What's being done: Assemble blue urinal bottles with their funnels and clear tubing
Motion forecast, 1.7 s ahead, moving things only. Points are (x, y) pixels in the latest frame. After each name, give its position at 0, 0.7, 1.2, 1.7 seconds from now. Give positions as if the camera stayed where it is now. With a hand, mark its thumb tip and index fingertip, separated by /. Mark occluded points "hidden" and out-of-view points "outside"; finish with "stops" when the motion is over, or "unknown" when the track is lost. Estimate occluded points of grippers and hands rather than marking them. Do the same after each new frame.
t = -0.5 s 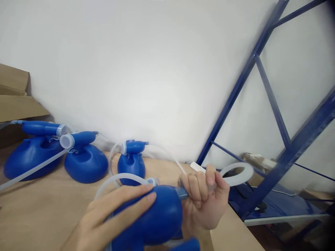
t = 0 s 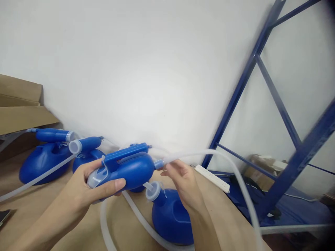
clear tubing: (225, 157) (213, 159) (218, 157) (223, 155)
left hand: (125, 179)/(128, 165) (124, 183)/(129, 159) (130, 186)/(131, 158) (128, 177)/(131, 164)
right hand: (165, 165)/(160, 162) (164, 168)/(162, 157) (163, 171)/(164, 153) (161, 172)/(162, 153)

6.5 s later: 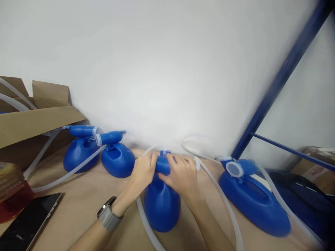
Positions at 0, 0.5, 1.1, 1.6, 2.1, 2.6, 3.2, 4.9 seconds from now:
blue funnel with handle: (164, 165) (172, 166) (176, 172) (177, 174) (174, 179) (172, 183) (168, 178) (158, 163)
blue urinal bottle: (162, 202) (168, 202) (178, 212) (180, 217) (180, 223) (178, 226) (186, 220) (186, 220)
clear tubing: (149, 231) (149, 231) (149, 231) (149, 231) (149, 231) (149, 231) (149, 231) (142, 231)
clear cap with strap: hidden (147, 166) (154, 181) stops
white plastic ring: hidden (161, 164) (166, 171) (166, 173) (157, 171) (147, 178) hidden hidden
left hand: (156, 160)/(158, 162) (153, 167)/(153, 160) (148, 178)/(146, 164) (171, 175)/(164, 177) (161, 173)/(151, 176) (153, 175)/(153, 173) (167, 187)/(171, 164) (155, 158)/(150, 150)
right hand: (159, 171)/(165, 156) (169, 174)/(172, 159) (177, 180)/(177, 163) (176, 183)/(176, 165) (177, 186)/(173, 171) (178, 189)/(169, 172) (173, 187)/(167, 158) (195, 163)/(186, 160)

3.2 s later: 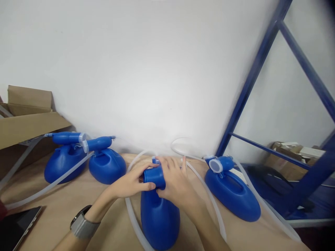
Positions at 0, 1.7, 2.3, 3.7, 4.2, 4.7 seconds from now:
blue funnel with handle: (155, 178) (135, 162) (137, 167) (109, 187) (116, 194) (103, 213)
blue urinal bottle: (160, 218) (160, 218) (160, 218) (169, 208) (173, 216) (187, 224)
clear tubing: (135, 227) (126, 224) (130, 223) (128, 227) stops
white plastic ring: hidden hidden hidden (161, 162) (160, 165) (162, 177)
left hand: (154, 186)/(158, 165) (139, 159)/(136, 152) (145, 166)/(143, 154) (109, 182)/(115, 173) (105, 213)/(118, 184) (111, 208)/(128, 178)
right hand: (160, 186)/(155, 159) (176, 161)/(168, 159) (164, 176)/(166, 149) (162, 164)/(164, 161) (163, 178)/(166, 180) (178, 193)/(169, 190)

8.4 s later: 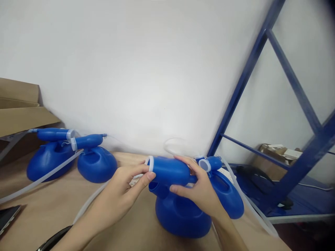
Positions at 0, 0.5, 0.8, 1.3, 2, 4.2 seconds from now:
blue funnel with handle: (170, 172) (164, 174) (122, 178) (107, 207) stops
blue urinal bottle: (183, 213) (183, 213) (183, 213) (182, 211) (179, 212) (164, 214)
white plastic ring: hidden hidden hidden (126, 178) (153, 181) (153, 176)
left hand: (153, 173)/(156, 179) (152, 169)/(154, 178) (129, 154)/(125, 166) (126, 183)/(126, 182) (154, 183)/(150, 187) (136, 180)/(133, 177)
right hand: (168, 187)/(172, 157) (163, 184)/(164, 160) (166, 185)/(167, 160) (167, 200)/(164, 179) (163, 201)/(161, 180) (115, 241)/(123, 198)

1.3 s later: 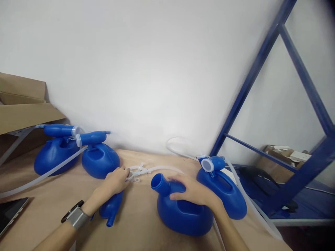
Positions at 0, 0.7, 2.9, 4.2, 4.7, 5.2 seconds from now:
blue funnel with handle: (111, 204) (111, 204) (111, 204) (147, 214) (132, 170) (145, 186)
clear cap with strap: hidden hidden (133, 176) (153, 183) (122, 158) (136, 173)
white plastic ring: (129, 175) (156, 179) (156, 174) (156, 174) (156, 174) hidden
white plastic ring: hidden hidden hidden (150, 183) (126, 159) hidden
left hand: (128, 180)/(128, 179) (157, 181)/(153, 184) (138, 177)/(136, 175) (154, 200)/(166, 158) (137, 153)/(133, 149) (146, 170)/(149, 166)
right hand: (169, 198)/(166, 178) (166, 199)/(164, 178) (119, 236)/(126, 194) unknown

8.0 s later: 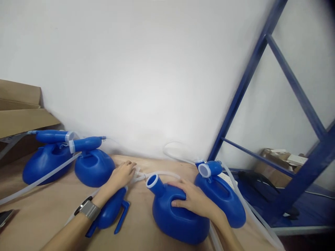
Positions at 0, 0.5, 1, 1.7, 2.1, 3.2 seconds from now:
blue urinal bottle: (180, 215) (179, 215) (180, 216) (180, 218) (181, 222) (178, 229)
clear tubing: (133, 178) (122, 155) (130, 166) (145, 185) (142, 183) (104, 211)
left hand: (136, 173)/(137, 165) (132, 157)/(135, 156) unknown
right hand: (172, 205)/(166, 183) (171, 204)/(167, 183) (171, 208)/(165, 185) (169, 207)/(165, 185) (170, 200)/(168, 188) (164, 193)/(164, 190)

